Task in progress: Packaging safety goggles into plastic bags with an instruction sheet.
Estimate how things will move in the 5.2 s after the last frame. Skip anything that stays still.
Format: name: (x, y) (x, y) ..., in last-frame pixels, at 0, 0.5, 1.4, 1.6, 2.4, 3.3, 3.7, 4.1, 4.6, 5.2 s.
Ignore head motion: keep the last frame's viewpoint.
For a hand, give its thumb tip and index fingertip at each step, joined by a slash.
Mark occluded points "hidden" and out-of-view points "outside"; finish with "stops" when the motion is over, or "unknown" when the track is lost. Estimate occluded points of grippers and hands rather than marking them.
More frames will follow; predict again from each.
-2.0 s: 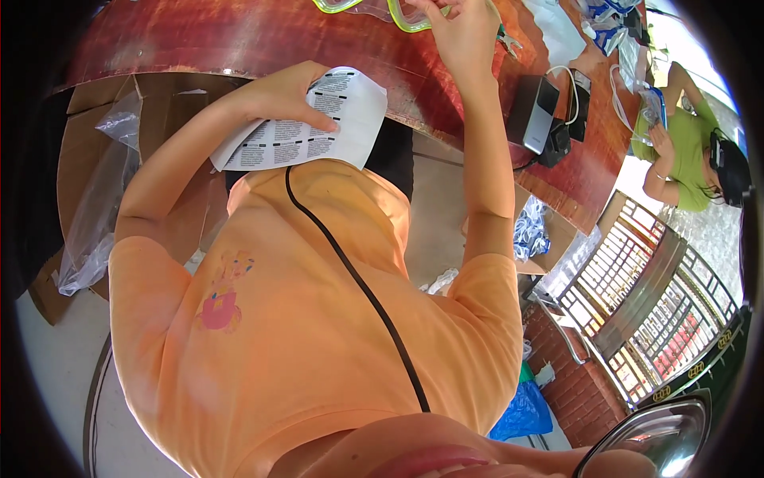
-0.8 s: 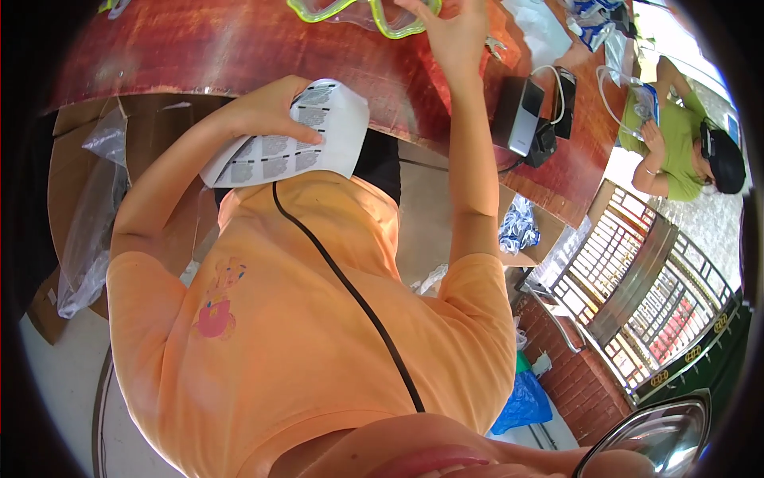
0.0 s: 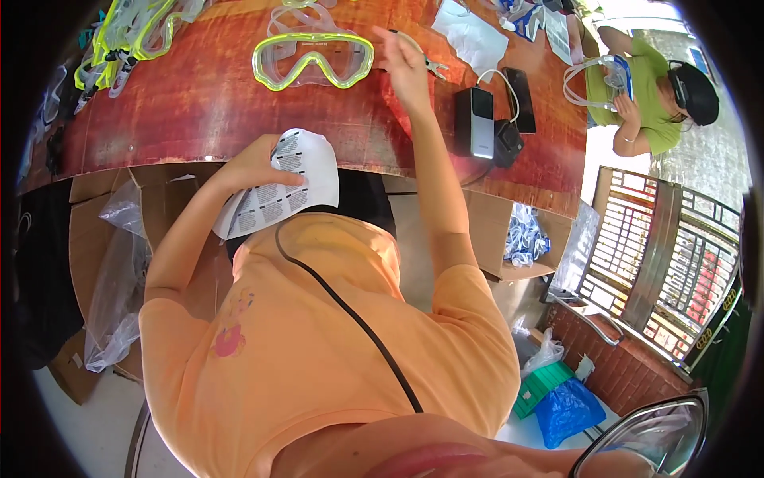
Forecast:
white sheet of printed labels: (283, 183) (247, 147) (280, 52) (261, 73) (128, 153) (140, 106) (142, 104) (155, 110) (134, 188) (290, 143)
yellow-rimmed clear goggles: (313, 61) (314, 58) outside (325, 4) (309, 18) (309, 18) (309, 18) (309, 18) (309, 18) outside
yellow-rimmed clear goggles: hidden hidden hidden hidden hidden outside hidden hidden (287, 102) (283, 73)
left hand: (302, 186)/(305, 157) (258, 124)/(240, 90) (301, 26)/(298, 4) (279, 51)/(273, 31) (102, 132)/(119, 129) (112, 101)/(124, 97) (112, 98)/(123, 94) (122, 102)/(131, 96) (149, 153)/(173, 159) (278, 125)/(293, 114)
right hand: (382, 40)/(372, 28) (362, 59)/(374, 38) outside (368, 3)/outside (160, 48)/(175, 9) unknown

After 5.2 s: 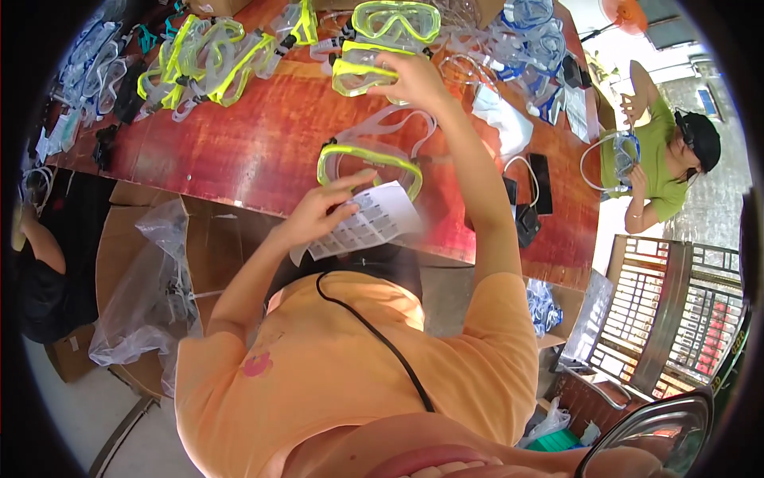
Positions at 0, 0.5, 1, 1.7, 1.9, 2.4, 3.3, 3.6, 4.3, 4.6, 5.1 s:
white sheet of printed labels: (362, 222) (365, 193) (360, 201) (302, 161) (290, 136) (323, 183) (361, 221) (340, 220) (331, 215) (327, 216) (318, 220)
yellow-rimmed clear goggles: (368, 78) (376, 25) hidden hidden hidden hidden hidden hidden hidden hidden hidden
yellow-rimmed clear goggles: (369, 171) (370, 139) (363, 150) (390, 143) (384, 147) (369, 157) stops
left hand: (355, 207)/(365, 199) (358, 180)/(370, 171) (351, 193)/(350, 193) (342, 157)/(342, 143) (331, 160)/(333, 148) (314, 159)/(315, 148) (342, 197)/(353, 183) (333, 190)/(337, 182) (338, 189)/(345, 177) (338, 189)/(345, 177) (325, 199)/(323, 195)
right hand: (374, 90)/(376, 61) (374, 31)/(379, 7) (381, 53)/(385, 21) (421, 144)/(437, 126) (442, 103)/(455, 78) (403, 159)/(418, 143) (357, 180)/(362, 166) (354, 188)/(355, 179) (347, 187)/(348, 177) (347, 185)/(348, 178) (340, 188)/(339, 181)

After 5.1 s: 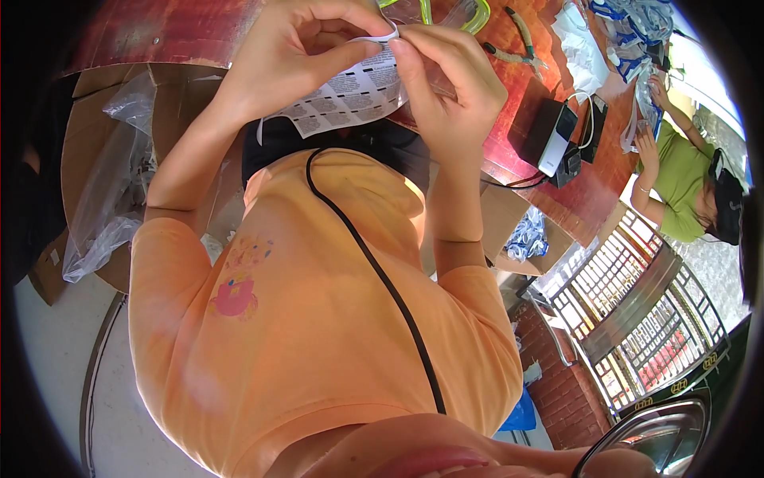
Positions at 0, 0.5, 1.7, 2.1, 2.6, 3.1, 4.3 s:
white sheet of printed labels: (346, 91) (346, 91) (371, 71) (363, 73) (363, 69) (358, 64) (371, 53)
left hand: (372, 54)/(376, 45) (363, 57)/(367, 46) (356, 8)/(368, 19) (338, 32)/(344, 47) (342, 39)/(351, 50) (364, 27)/(376, 40) (356, 23)/(376, 20)
right hand: (399, 42)/(402, 29) (403, 43)/(402, 31) (385, 44)/(395, 22) (379, 48)/(388, 26) (377, 50)/(389, 37) (380, 50)/(387, 34) (377, 42)/(391, 30)

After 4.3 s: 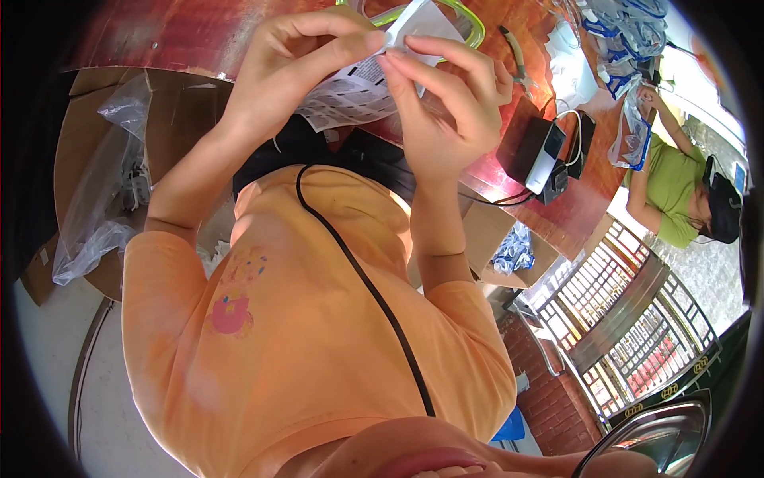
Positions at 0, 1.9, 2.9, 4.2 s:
white sheet of printed labels: (372, 78) (346, 142) (362, 123) (360, 73)
yellow-rimmed clear goggles: (430, 19) (430, 19) outside hidden
left hand: (359, 47)/(379, 44) (376, 100)/(366, 96) (390, 81)/(377, 78) outside/(349, 4)
right hand: (378, 67)/(393, 56) (472, 43)/(506, 45) (479, 18)/(518, 18) unknown

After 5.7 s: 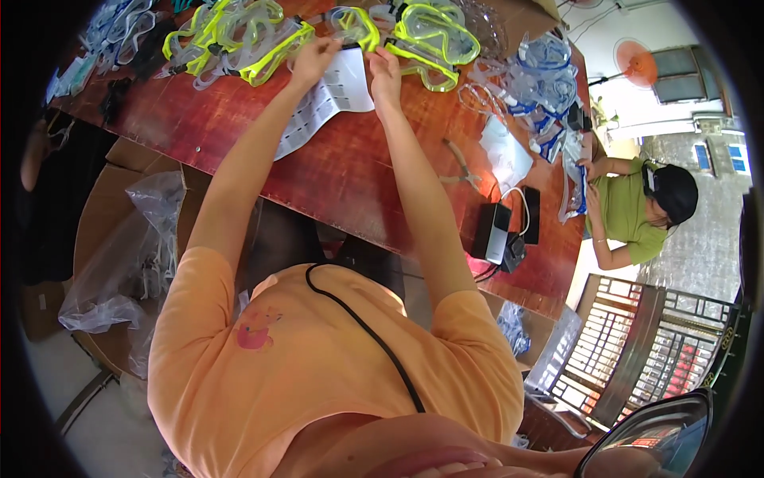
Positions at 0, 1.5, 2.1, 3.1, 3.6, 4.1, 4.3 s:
white sheet of printed labels: (327, 98) (337, 156) (336, 145) (375, 46) (357, 40) (374, 50) (386, 46)
yellow-rimmed clear goggles: (437, 33) (437, 33) (437, 33) (452, 19) (433, 3) (453, 8) (458, 13)
yellow-rimmed clear goggles: (355, 27) (402, 116) (401, 116) (374, 151) stops
left hand: (343, 44)/(340, 46) (379, 108)/(368, 118) (378, 93)/(370, 104) (423, 4)/(411, 13) outside outside/(419, 1) outside
right hand: (374, 60)/(379, 49) (419, 135)/(419, 129) (442, 140)/(429, 117) (504, 28)/(505, 29) (455, 12)/(483, 22) (478, 22)/(468, 14) (502, 50)/(504, 47)

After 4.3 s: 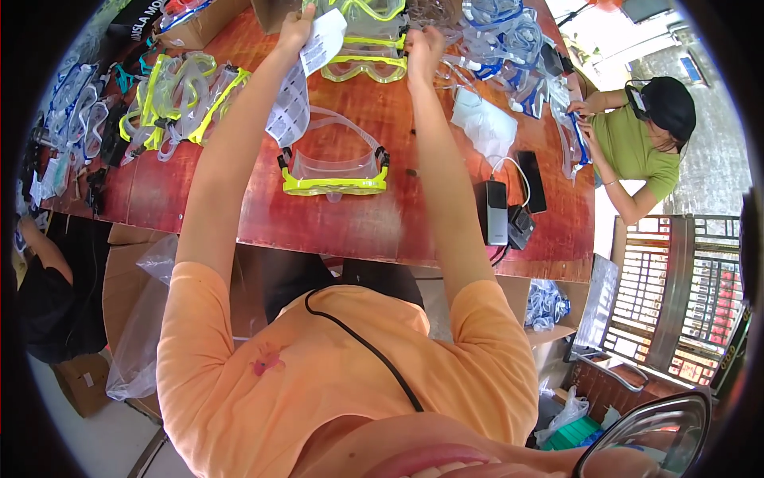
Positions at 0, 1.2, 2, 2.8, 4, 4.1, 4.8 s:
white sheet of printed labels: (301, 78) (316, 79) (341, 81) (316, 116) (320, 299) (321, 300) (328, 293)
yellow-rimmed clear goggles: (364, 68) (361, 59) (379, 43) (372, 86) (348, 180) (348, 180) hidden
left hand: (303, 4)/(312, 9) (301, 15)/(305, 23) (294, 26)/(297, 37) (320, 37)/(324, 42) (326, 260)/(330, 251) (328, 264)/(333, 254) (333, 250)/(337, 249)
right hand: (410, 32)/(413, 27) (388, 32)/(373, 46) (380, 32)/(367, 46) (409, 50)/(424, 40) (345, 275)/(348, 268) (346, 277)/(351, 270) (358, 268)/(352, 271)

